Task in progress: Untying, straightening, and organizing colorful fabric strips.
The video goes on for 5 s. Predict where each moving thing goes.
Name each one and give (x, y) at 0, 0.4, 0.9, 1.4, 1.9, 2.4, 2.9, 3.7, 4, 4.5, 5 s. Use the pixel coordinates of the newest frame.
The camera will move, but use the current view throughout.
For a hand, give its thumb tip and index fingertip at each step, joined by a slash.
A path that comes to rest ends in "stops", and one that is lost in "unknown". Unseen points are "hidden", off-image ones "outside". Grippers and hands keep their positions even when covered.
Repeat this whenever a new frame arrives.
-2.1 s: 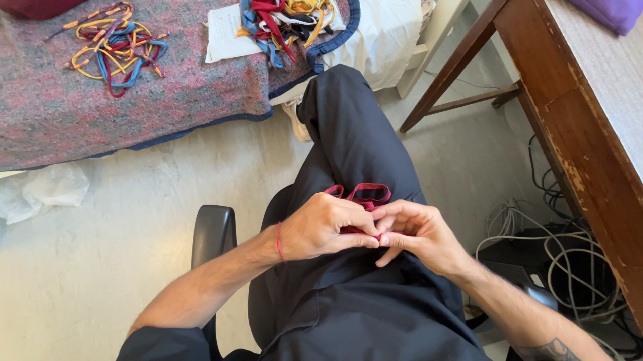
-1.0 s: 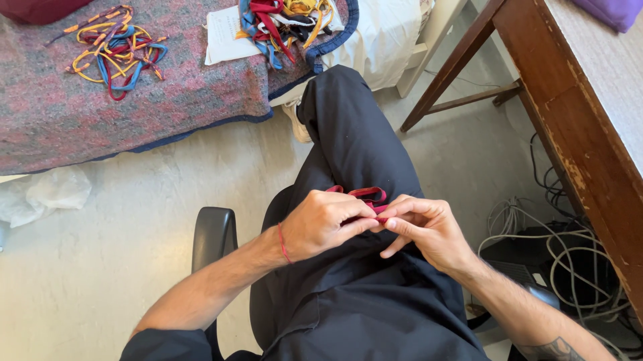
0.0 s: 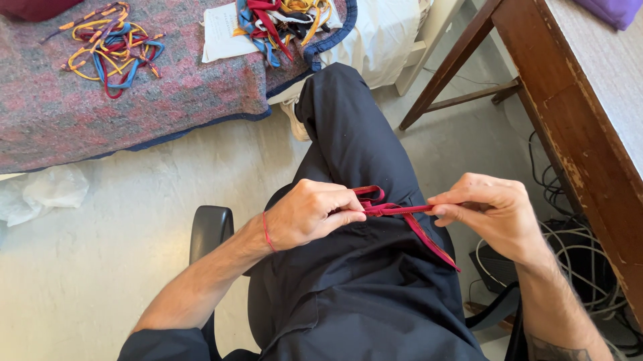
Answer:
left hand: (362, 219)/(356, 217) (360, 219)/(353, 218) (360, 215)/(354, 216) (368, 222)/(363, 220) (374, 206)/(396, 210) (389, 226)/(382, 235) (389, 230)/(379, 239) (393, 237)/(382, 247) (389, 241)/(375, 262) (390, 234)/(379, 256) (393, 238)/(381, 248)
right hand: (435, 214)/(432, 203) (456, 210)/(458, 196) (474, 193)/(474, 184) (452, 204)/(468, 174) (404, 222)/(408, 208) (398, 234)/(396, 231) (399, 237)/(399, 232) (410, 235)/(410, 243) (412, 242)/(412, 251) (419, 225)/(415, 223) (404, 232)/(403, 227)

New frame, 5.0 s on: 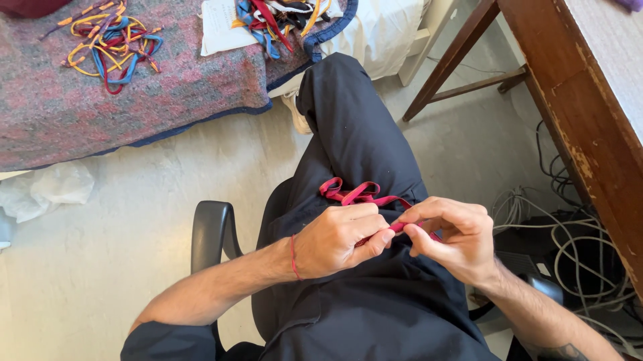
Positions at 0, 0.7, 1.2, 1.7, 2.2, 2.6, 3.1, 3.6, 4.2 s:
red fabric strip: (383, 203) (380, 201) (380, 202) (394, 215) (388, 204) (384, 203) (385, 208) (380, 208) (376, 203)
left hand: (393, 233)/(381, 243) (396, 247)/(384, 248) (387, 236)/(378, 241) (379, 215)/(390, 217) (367, 195)/(370, 190) (375, 206)/(381, 196) (371, 211)/(371, 207) (373, 218)/(373, 214) (382, 234)/(382, 234)
right hand: (404, 227)/(403, 222) (400, 232)/(403, 238) (412, 227)/(413, 232) (420, 209)/(415, 205) (427, 203)/(436, 166) (401, 204)/(390, 202) (403, 217)/(388, 217) (394, 225)/(387, 219) (391, 236)/(383, 213)

